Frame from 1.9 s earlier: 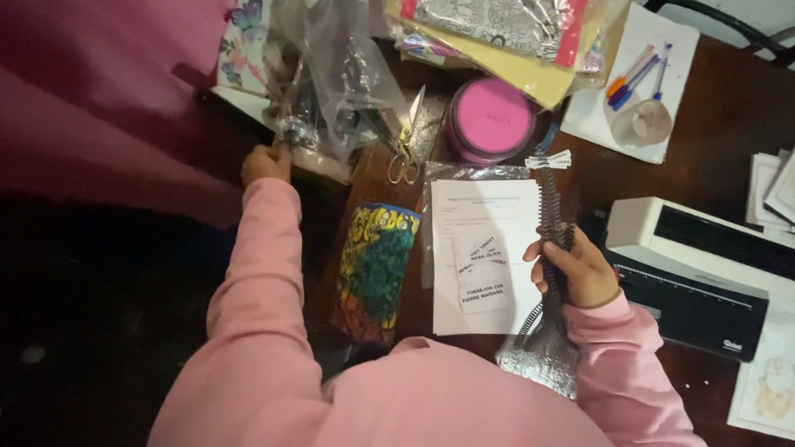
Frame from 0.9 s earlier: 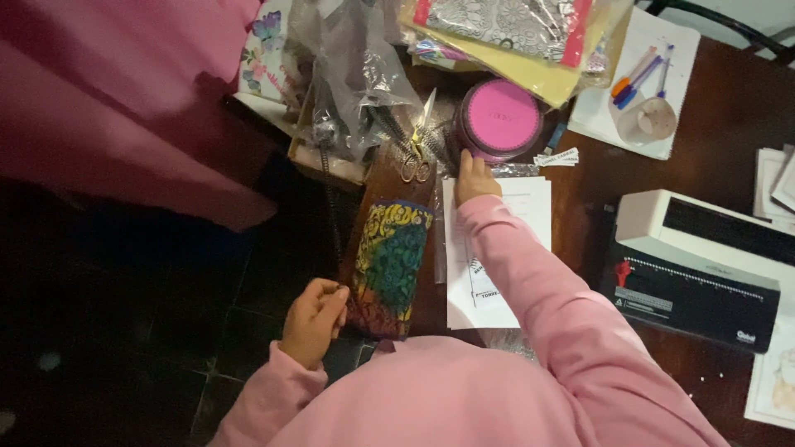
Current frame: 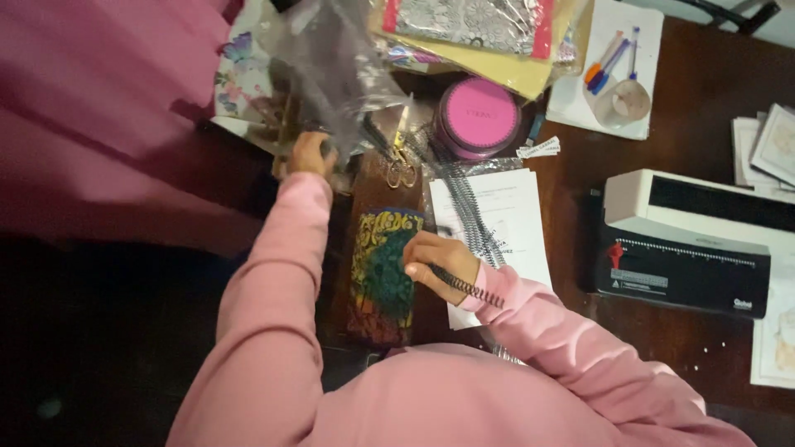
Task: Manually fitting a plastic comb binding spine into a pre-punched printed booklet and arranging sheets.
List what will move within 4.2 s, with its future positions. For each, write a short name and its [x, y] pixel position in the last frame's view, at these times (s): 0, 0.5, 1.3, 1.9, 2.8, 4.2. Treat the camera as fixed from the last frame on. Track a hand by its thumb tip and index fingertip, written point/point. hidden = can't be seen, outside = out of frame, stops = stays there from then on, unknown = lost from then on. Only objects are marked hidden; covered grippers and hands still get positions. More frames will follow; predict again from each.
single black binding coil: [457, 282] [598, 267] [662, 381] [515, 296] [492, 278] [576, 237]
clear plastic bag of dark coils: [325, 68] [453, 178] stops
left hand: [332, 151]/[321, 129] [384, 143]/[386, 133] [620, 319]/[620, 314] [514, 274]/[502, 265] [513, 302]/[513, 306] [547, 229]/[556, 219]
right hand: [406, 270]/[412, 268] [569, 253]/[548, 273] outside/[690, 439] [602, 374]/[594, 363] [600, 387]/[599, 378] [603, 277]/[607, 264]

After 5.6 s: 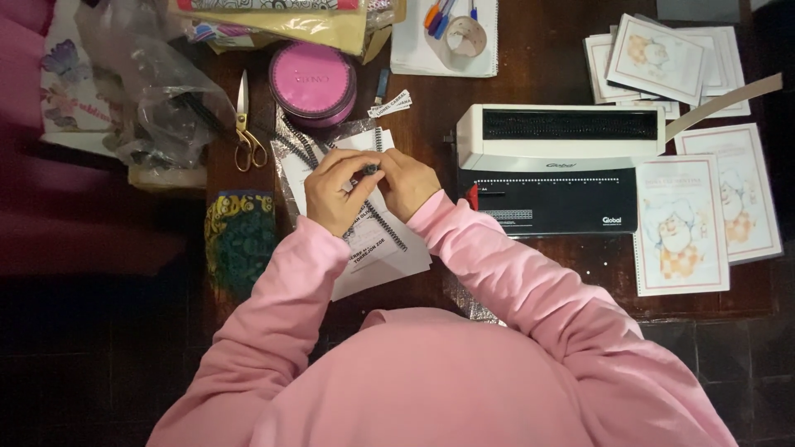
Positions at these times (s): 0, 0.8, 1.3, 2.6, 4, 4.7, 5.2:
single black binding coil: [370, 169] [408, 144] [378, 145] [332, 159] hidden hidden [330, 170]
clear plastic bag of dark coils: [149, 87] [149, 87] [139, 77] outside [278, 63] [111, 96] [14, 116]
crumpled clear plastic bag: hidden hidden hidden [121, 57] [121, 57] [121, 57] outside
left hand: [378, 174]/[373, 158] [374, 207]/[385, 198] [117, 138]/[106, 132] outside [261, 216]/[269, 200] unknown
right hand: [386, 177]/[367, 156] [399, 150]/[402, 132] [384, 167]/[386, 134] [358, 163]/[347, 164] [308, 45]/[299, 21] [150, 73]/[120, 61] outside

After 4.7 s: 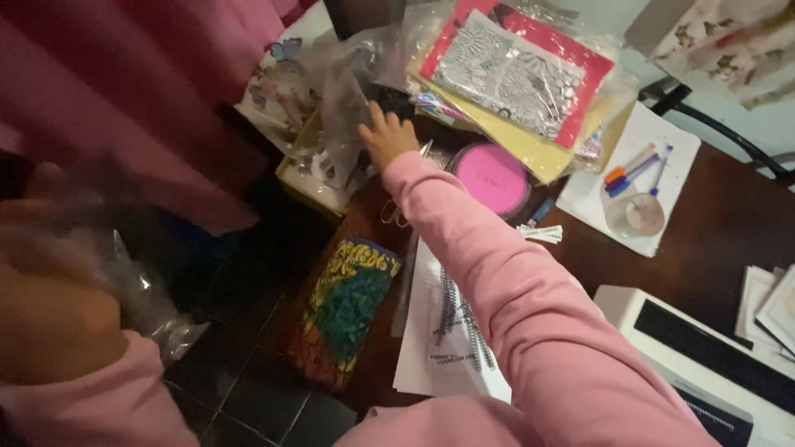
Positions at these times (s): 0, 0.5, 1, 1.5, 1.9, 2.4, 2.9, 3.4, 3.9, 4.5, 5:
single black binding coil: hidden [480, 288] [480, 288] [485, 272] [681, 408] outside outside outside outside outside outside
punched booklet with illustrated cover: outside outside outside outside outside outside outside outside outside [653, 409] [683, 384]
clear plastic bag of dark coils: [342, 148] [260, 118] [327, 154] [343, 162] [343, 162] hidden hidden hidden hidden hidden hidden
crumpled clear plastic bag: [348, 106] [381, 46] hidden hidden hidden hidden hidden hidden hidden hidden hidden
right hand: [371, 136]/[356, 120] [356, 17]/[354, 5] [435, 210]/[431, 190] [477, 287]/[485, 283] [612, 393]/[604, 386] outside outside outside outside outside outside

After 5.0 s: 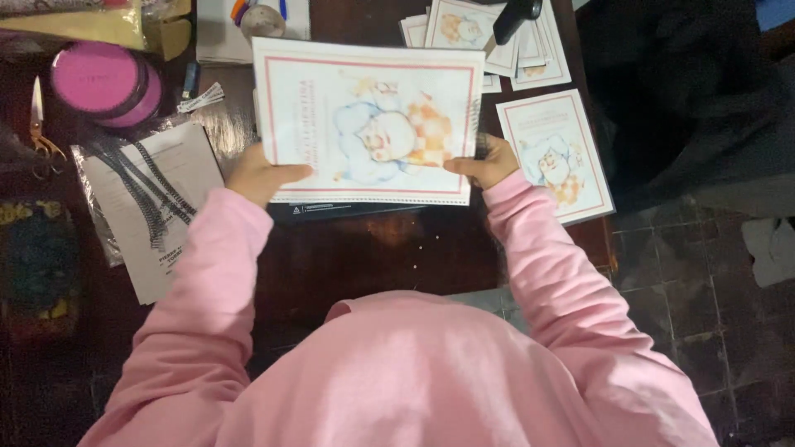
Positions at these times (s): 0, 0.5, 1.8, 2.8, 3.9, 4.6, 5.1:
single black binding coil: [476, 130] [442, 141] [453, 164] [430, 187] [427, 192] [425, 197] [422, 197]
punched booklet with illustrated cover: [368, 124] [345, 128] [334, 120] [336, 122] [336, 125] [344, 121] [343, 122]
left hand: [309, 173]/[309, 150] [318, 177]/[331, 168] [406, 178]/[406, 171] [407, 182]/[406, 174] [407, 185]/[406, 180] stops
right hand: [446, 165]/[450, 148] [414, 163]/[417, 153] [448, 177]/[443, 165] [429, 192]/[429, 182] [424, 191]/[430, 190] [420, 199]/[426, 196] [419, 186]/[426, 199]

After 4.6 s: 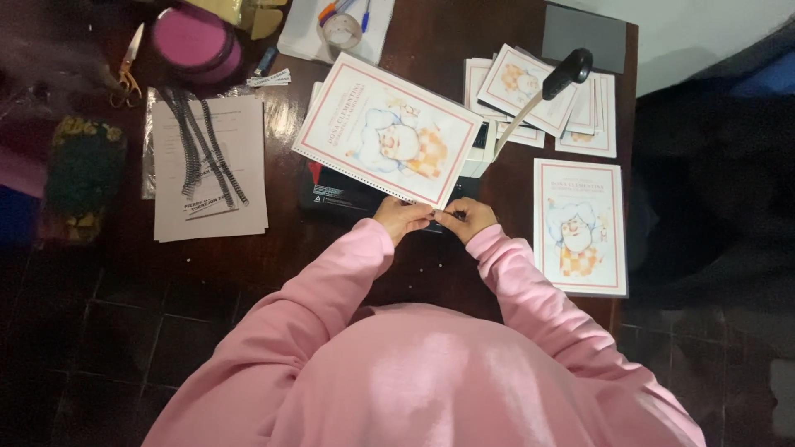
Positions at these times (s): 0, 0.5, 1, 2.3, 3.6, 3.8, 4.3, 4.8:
punched booklet with illustrated cover: [388, 130] [386, 131] [406, 131] [398, 134] [399, 139] stops
left hand: [428, 206]/[430, 200] [431, 206]/[432, 200] [439, 203]/[441, 194] [444, 216]/[445, 196] [430, 216]/[430, 211] [429, 215]/[429, 211] [429, 217]/[430, 212] [431, 225]/[431, 215]
right hand: [437, 218]/[444, 217] [440, 206]/[443, 221] [447, 211]/[450, 217] [442, 219]/[448, 220] [441, 224]/[446, 233] [445, 218]/[446, 235] [438, 231]/[444, 232] [438, 217]/[437, 235]

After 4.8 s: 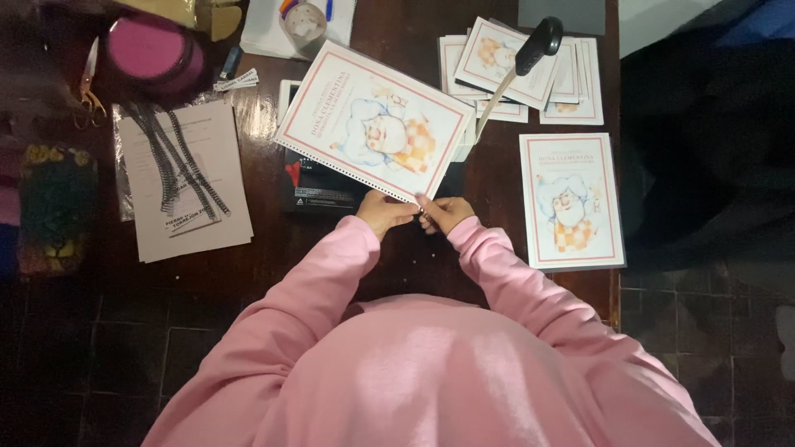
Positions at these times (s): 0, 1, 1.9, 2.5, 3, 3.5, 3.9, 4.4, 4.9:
punched booklet with illustrated cover: [374, 124] [371, 123] [372, 123] [371, 123] [371, 121] [371, 123] [392, 124] [391, 110] [395, 115]
left hand: [414, 207]/[414, 196] [412, 207]/[414, 205] [405, 197]/[403, 208] [399, 196]/[402, 195] [398, 190]/[397, 199] [397, 190]/[394, 191] [402, 187]/[401, 186] [402, 184]/[400, 174] [401, 186]/[404, 186]
right hand: [420, 198]/[422, 216] [421, 174]/[424, 172] [419, 175]/[421, 172] [419, 172]/[422, 169] [416, 171]/[419, 170] [417, 172]/[420, 171] [427, 166]/[430, 168] [428, 154]/[431, 153] [436, 162]/[440, 162]

